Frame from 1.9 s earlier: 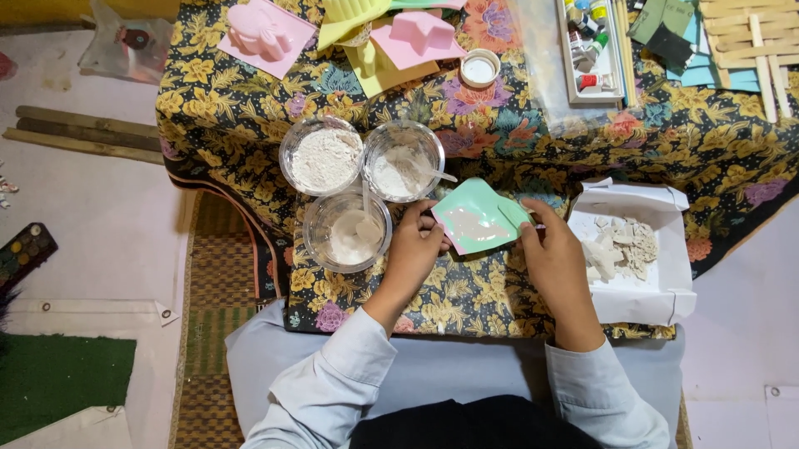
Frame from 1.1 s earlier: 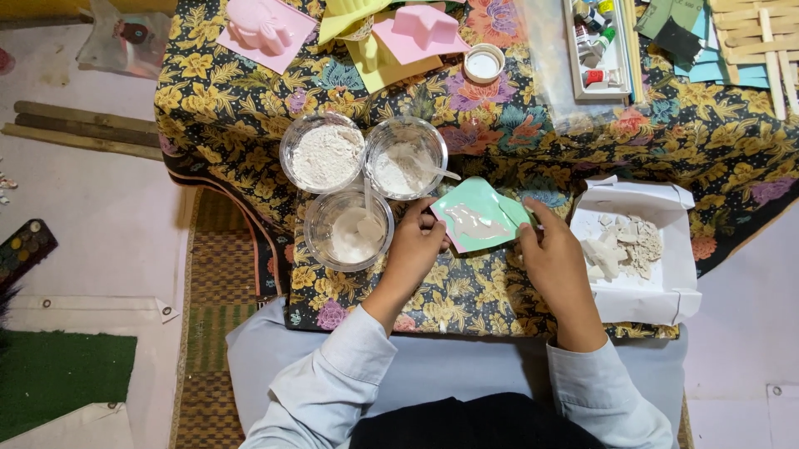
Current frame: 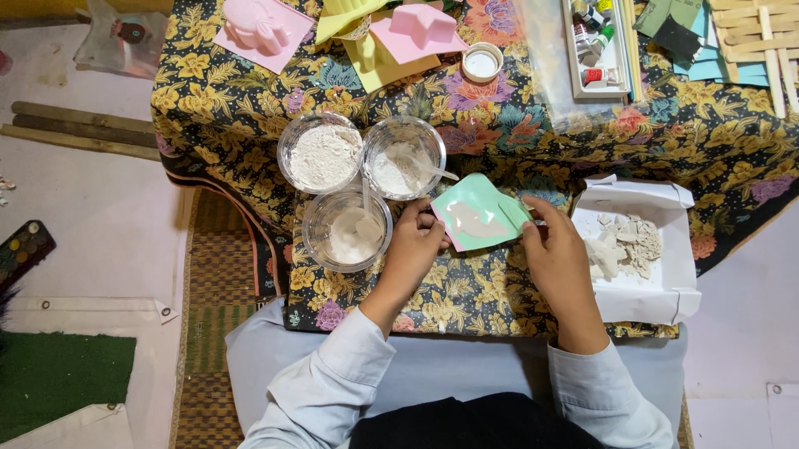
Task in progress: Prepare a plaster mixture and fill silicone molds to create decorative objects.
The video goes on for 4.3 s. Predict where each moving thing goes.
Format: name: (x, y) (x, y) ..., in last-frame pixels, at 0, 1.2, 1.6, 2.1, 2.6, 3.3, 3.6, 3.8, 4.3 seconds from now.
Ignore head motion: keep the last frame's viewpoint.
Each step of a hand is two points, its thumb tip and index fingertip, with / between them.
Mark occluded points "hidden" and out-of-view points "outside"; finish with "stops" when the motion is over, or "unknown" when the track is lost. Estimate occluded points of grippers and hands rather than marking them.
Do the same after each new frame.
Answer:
left hand: (438, 222)/(430, 203) (440, 221)/(428, 206) (441, 222)/(431, 202) (444, 235)/(439, 212) (441, 236)/(442, 211) (442, 238)/(443, 211) stops
right hand: (532, 224)/(527, 197) (521, 227)/(523, 199) (527, 238)/(523, 221) (514, 215)/(513, 198) (511, 228)/(513, 221) (512, 226)/(515, 217) stops

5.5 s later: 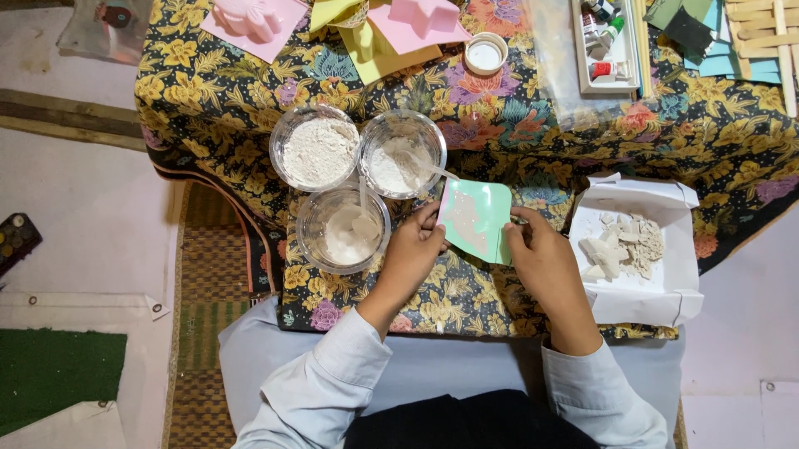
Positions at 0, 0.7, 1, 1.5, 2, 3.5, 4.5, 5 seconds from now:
right hand: (512, 225)/(515, 214) (516, 227)/(517, 212) (513, 230)/(517, 213) (515, 225)/(517, 210) (519, 223)/(517, 204) (512, 227)/(516, 195) (532, 229)/(537, 190) (533, 229)/(536, 190)

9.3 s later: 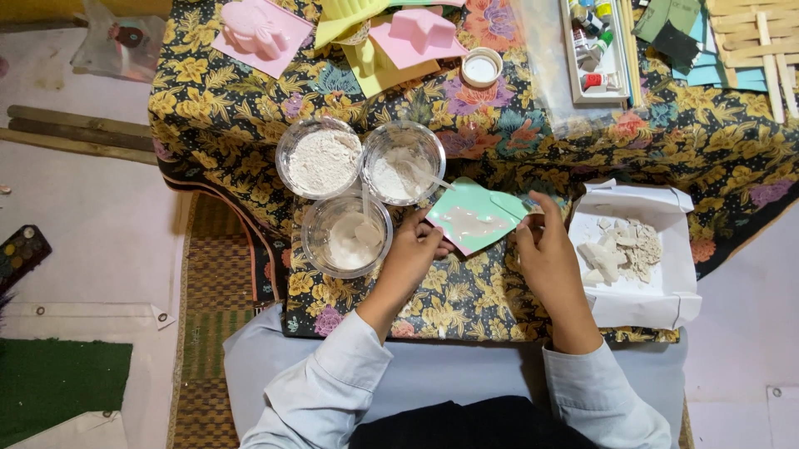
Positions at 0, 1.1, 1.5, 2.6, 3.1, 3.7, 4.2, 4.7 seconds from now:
woven popsicle stick fan: (755, 31) (755, 31) (755, 31) (758, 26) (713, 70) (628, 154) (521, 292) (504, 318)
left hand: (437, 231)/(428, 213) (434, 233)/(431, 214) (433, 232)/(427, 212) (437, 231)/(429, 207) (434, 232)/(430, 214) (439, 230)/(431, 208) (440, 232)/(442, 205) (441, 233)/(443, 209)
right hand: (524, 227)/(533, 195) (525, 231)/(528, 201) (524, 230)/(526, 202) (770, 93)/(785, 101) unknown

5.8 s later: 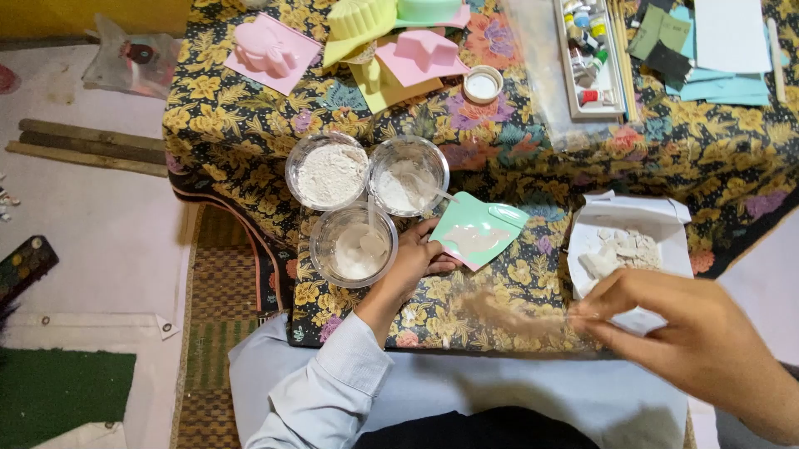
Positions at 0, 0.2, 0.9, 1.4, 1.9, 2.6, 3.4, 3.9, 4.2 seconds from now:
woven popsicle stick fan: (514, 317) (525, 291) (529, 299) (559, 205) (530, 387) (529, 293) (515, 347) (543, 245) (537, 266)
right hand: (586, 318)/(589, 310) (595, 310)/(602, 302) (601, 296)/(622, 299) (604, 310)/(625, 311) (605, 321)/(627, 322) (606, 302)/(633, 304) (615, 292)/(659, 281) (617, 279)/(673, 280) (613, 289)/(665, 283)

